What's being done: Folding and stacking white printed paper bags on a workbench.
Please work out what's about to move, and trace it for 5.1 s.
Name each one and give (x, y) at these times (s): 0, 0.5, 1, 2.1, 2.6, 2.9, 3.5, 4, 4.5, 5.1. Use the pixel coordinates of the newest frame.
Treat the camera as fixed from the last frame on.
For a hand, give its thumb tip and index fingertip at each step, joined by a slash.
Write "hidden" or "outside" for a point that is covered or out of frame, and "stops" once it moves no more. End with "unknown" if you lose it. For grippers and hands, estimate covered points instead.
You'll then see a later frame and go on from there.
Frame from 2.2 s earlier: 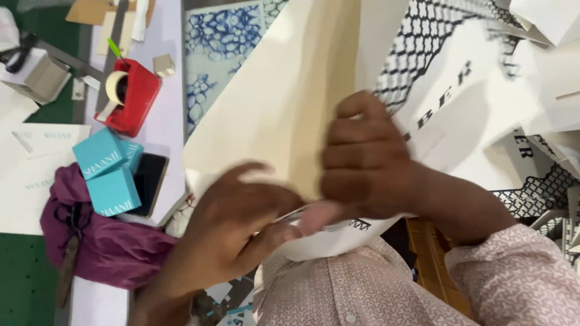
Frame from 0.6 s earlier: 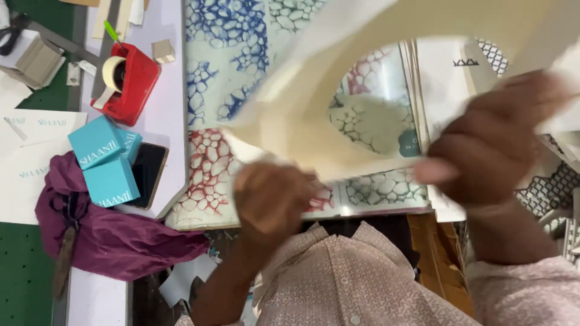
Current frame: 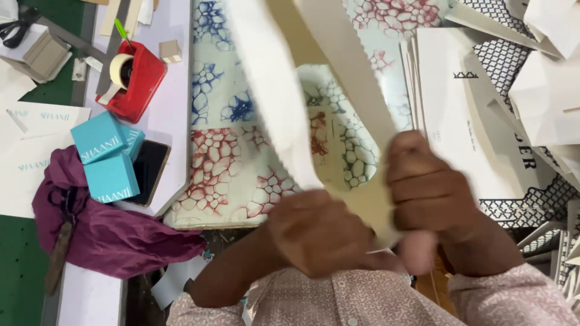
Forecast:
white AMBER printed paper bag: (313, 95) (255, 125) (289, 119) (303, 129) (299, 108) (303, 101) (302, 125) (308, 136) (308, 130) (301, 136)
left hand: (385, 236)/(355, 216) (371, 269)/(401, 192) (170, 167)/(171, 158) (231, 213)/(225, 180) (274, 178)/(240, 150) (278, 168)/(248, 144) (262, 163)/(224, 142) (259, 146)/(223, 127) (251, 87)/(218, 75) (248, 86)/(220, 70)
right hand: (403, 216)/(404, 210) (368, 191)/(377, 166) (468, 171)/(478, 159) (405, 197)/(390, 169) (377, 145)/(384, 125) (368, 134)/(385, 111) (370, 133)/(390, 109) (360, 90)/(385, 65) (359, 91)/(389, 65) (349, 157)/(387, 137)

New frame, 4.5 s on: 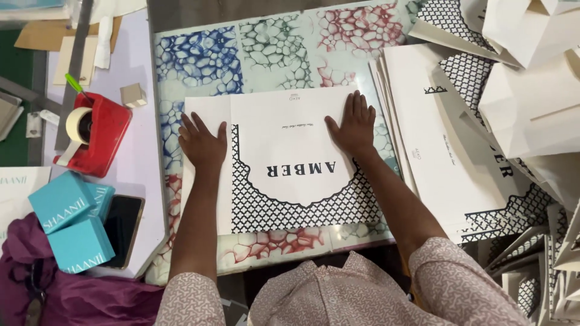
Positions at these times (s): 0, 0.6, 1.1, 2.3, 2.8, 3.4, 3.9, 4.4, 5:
white AMBER printed paper bag: (283, 160) (276, 167) (274, 165) (291, 161) (271, 167) (269, 172) (278, 164) (276, 166) (266, 172)
left hand: (224, 123)/(191, 114) (221, 122)/(192, 108) (222, 152)/(193, 137) (211, 202)/(203, 189) (209, 217)/(212, 217) (201, 219)/(203, 215) (216, 220)/(222, 215) (214, 224)/(222, 219) (206, 231)/(212, 232)
right hand: (328, 120)/(353, 95) (324, 185)/(358, 163) (324, 191)/(349, 168) (371, 167)/(370, 162) (354, 169)/(355, 171) (348, 204)/(358, 188) (380, 220)/(377, 183) (388, 207)/(390, 185) (380, 218)/(376, 195)

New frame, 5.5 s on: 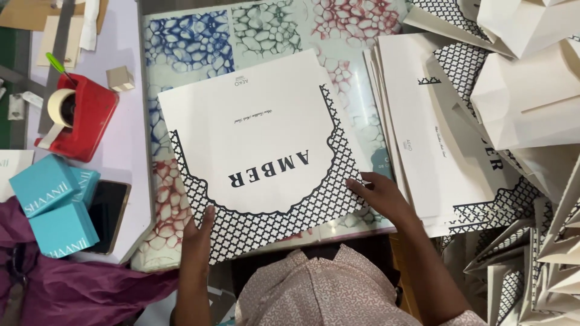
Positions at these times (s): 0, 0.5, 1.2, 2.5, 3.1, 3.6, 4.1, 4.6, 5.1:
white AMBER printed paper bag: (261, 152) (281, 138) (286, 145) (288, 133) (270, 124) (275, 161) (273, 161) (258, 149) (265, 174)
left hand: (211, 207)/(196, 194) (248, 195)/(226, 181) (277, 184)/(278, 153) (228, 174)/(214, 169) (256, 128)/(243, 87) (281, 167)/(257, 118) (286, 164)/(256, 121) (220, 144)/(210, 133) (266, 157)/(253, 134)
right hand: (348, 182)/(358, 180) (346, 159)/(355, 135) (305, 112)/(315, 84) (357, 162)/(364, 150) (330, 177)/(335, 182) (354, 150)/(356, 145) (312, 144)/(303, 110) (244, 186)/(231, 161) (320, 217)/(325, 193)

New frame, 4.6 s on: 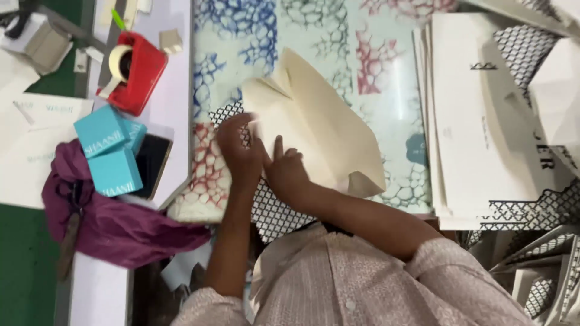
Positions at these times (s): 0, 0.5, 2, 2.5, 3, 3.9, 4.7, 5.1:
white AMBER printed paper bag: (299, 140) (302, 167) (288, 158) (293, 154) (304, 161) (299, 150) (293, 154) (294, 159)
left hand: (263, 129)/(255, 116) (304, 149)/(296, 123) (349, 222)/(352, 201) (351, 235)/(358, 209) (309, 235)/(304, 244) (317, 217)/(314, 166) (324, 211)/(312, 167) (318, 228)/(314, 169)
right hand: (278, 174)/(270, 147) (353, 222)/(361, 198) (357, 221)/(360, 214) (381, 210)/(381, 194) (357, 232)/(362, 230) (347, 203)/(344, 156) (317, 187)/(324, 159) (323, 177)/(330, 153)

